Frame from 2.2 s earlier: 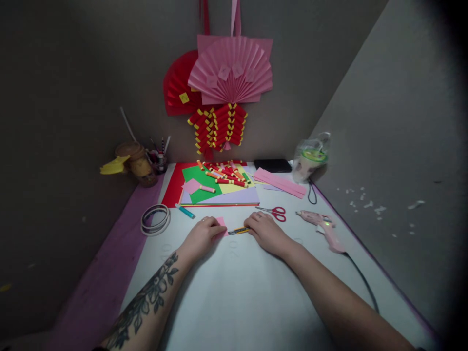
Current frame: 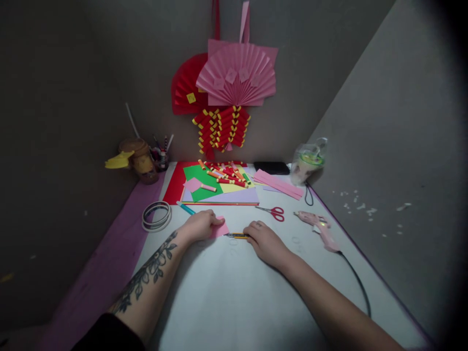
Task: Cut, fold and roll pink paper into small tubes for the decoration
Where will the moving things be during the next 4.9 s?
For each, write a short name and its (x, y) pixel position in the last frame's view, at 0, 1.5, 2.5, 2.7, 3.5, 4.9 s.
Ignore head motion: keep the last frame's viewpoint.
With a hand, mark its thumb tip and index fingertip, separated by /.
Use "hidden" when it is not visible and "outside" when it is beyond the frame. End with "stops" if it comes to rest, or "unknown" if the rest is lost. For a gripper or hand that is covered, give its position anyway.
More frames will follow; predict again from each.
yellow utility knife: (244, 237) (262, 213) (280, 213) stops
folded pink paper pieces: (221, 229) (219, 228) (229, 213) (228, 213) (232, 216) (228, 211)
left hand: (220, 223)/(223, 226) (213, 231)/(211, 219) (225, 210)/(224, 221) (226, 212)/(223, 218) (225, 213)/(228, 217) (216, 209)/(214, 215)
right hand: (248, 237)/(243, 238) (267, 215)/(261, 209) (235, 213)/(237, 207) (235, 212)/(237, 206) (237, 213)/(238, 210) (247, 206)/(249, 202)

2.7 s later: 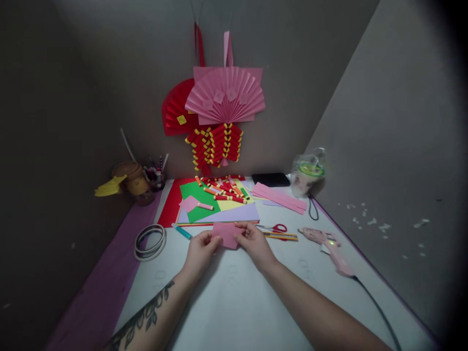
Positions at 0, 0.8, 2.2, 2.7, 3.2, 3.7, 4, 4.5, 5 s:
folded pink paper pieces: (226, 236) (230, 239) (225, 233) (227, 236) (228, 237) (230, 229) (220, 230) stops
left hand: (223, 236)/(220, 242) (222, 237)/(226, 241) (212, 233)/(211, 239) (215, 233)/(214, 240) (220, 237)/(222, 239) (211, 230)/(195, 215) (215, 231)/(204, 217) (214, 233)/(209, 222) (217, 235)/(214, 234)
right hand: (233, 235)/(236, 227) (235, 235)/(237, 232) (245, 228)/(247, 222) (238, 236)/(240, 230) (239, 234)/(238, 233) (247, 227)/(250, 229) (239, 244)/(236, 246) (237, 255)/(229, 256) (235, 252)/(231, 254)

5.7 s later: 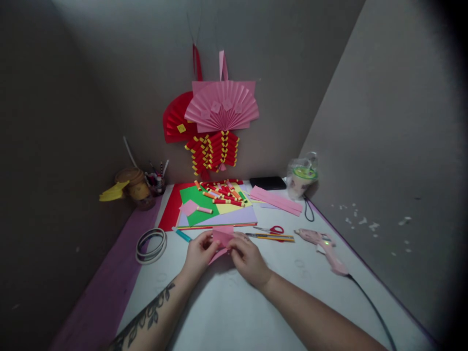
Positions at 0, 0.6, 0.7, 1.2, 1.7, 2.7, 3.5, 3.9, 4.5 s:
left hand: (222, 241)/(220, 235) (211, 233)/(210, 234) (206, 231)/(204, 231) (215, 252)/(224, 258) (219, 250)/(224, 252) (224, 242)/(216, 229) (225, 242)/(217, 232) (223, 241)/(214, 230) (221, 239)/(218, 230)
right hand: (235, 251)/(227, 252) (244, 231)/(248, 232) (243, 231)/(246, 232) (236, 233)/(240, 239) (237, 234)/(234, 240) (229, 245)/(238, 249) (229, 241)/(228, 242) (238, 234)/(239, 237) (231, 249)/(227, 238)

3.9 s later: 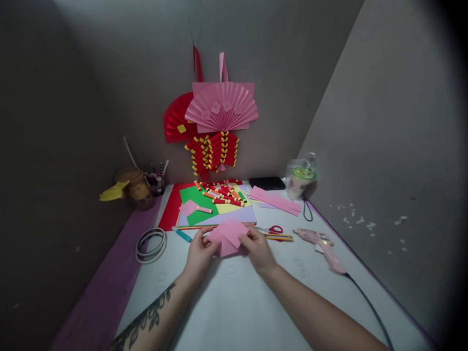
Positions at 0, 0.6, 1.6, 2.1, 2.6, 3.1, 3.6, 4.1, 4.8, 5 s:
folded pink paper pieces: (228, 237) (223, 249) (222, 243) (221, 243) (223, 238) hidden hidden hidden (222, 237) (224, 238)
pink paper square: (189, 208) (189, 208) (189, 208) (189, 208) (189, 208) (186, 208) (186, 209) (180, 202) (230, 231) (229, 232)
left hand: (222, 241)/(214, 230) (221, 238)/(217, 229) (223, 243)/(217, 223) (225, 250)/(223, 228) (217, 239)/(219, 243) (217, 246)/(224, 242) (218, 249)/(224, 246) (216, 246)/(223, 245) (216, 241)/(221, 237) (217, 240)/(222, 240)
right hand: (238, 234)/(238, 236) (231, 248)/(227, 238) (230, 243)/(228, 232) (229, 246)/(225, 243) (225, 230)/(228, 234) (184, 203)/(187, 202) (187, 203)/(191, 200) (178, 192)/(180, 192) (228, 236)/(230, 225) (228, 233)/(229, 224)

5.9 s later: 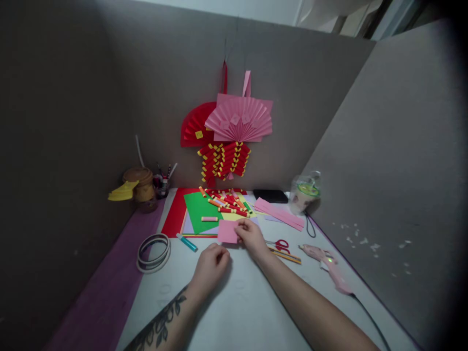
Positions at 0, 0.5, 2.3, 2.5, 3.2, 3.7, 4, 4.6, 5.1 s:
yellow utility knife: (284, 255) (284, 255) (265, 246) (265, 250) (264, 251) (264, 252) (270, 249) (269, 250) (282, 255)
folded pink paper pieces: (228, 232) (205, 229) (205, 224) stops
left hand: (226, 253)/(230, 259) (231, 265)/(235, 271) unknown
right hand: (233, 228)/(236, 227) (210, 222)/(210, 219) (272, 254)/(261, 246) (275, 255)/(261, 246) (271, 255)/(265, 252) (275, 254)/(267, 250) (282, 257)/(272, 248) (280, 255)/(273, 251) (214, 239)/(212, 237)

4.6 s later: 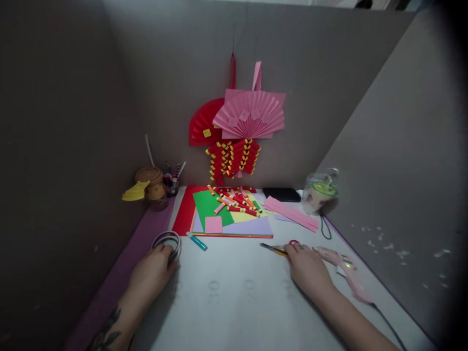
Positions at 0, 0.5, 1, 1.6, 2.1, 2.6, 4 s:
yellow utility knife: (279, 251) (293, 257) (293, 257) (293, 257) (293, 257) (278, 248) (289, 241)
folded pink paper pieces: (214, 225) (214, 225) (214, 227) (237, 243) (233, 244) stops
stacked white tape rolls: (167, 246) (163, 244) (148, 239) stops
left hand: (172, 259)/(172, 258) (165, 255)/(166, 256) (155, 246)/(157, 235) (233, 247)/(235, 243) (230, 246)/(231, 245) (229, 244)/(229, 246) (231, 245)/(230, 242)
right hand: (292, 256)/(284, 252) (223, 238)/(221, 235) (216, 230)/(216, 220) (243, 237)/(242, 233) (244, 239)/(243, 242) (288, 258)/(282, 248) (243, 242)/(236, 229)

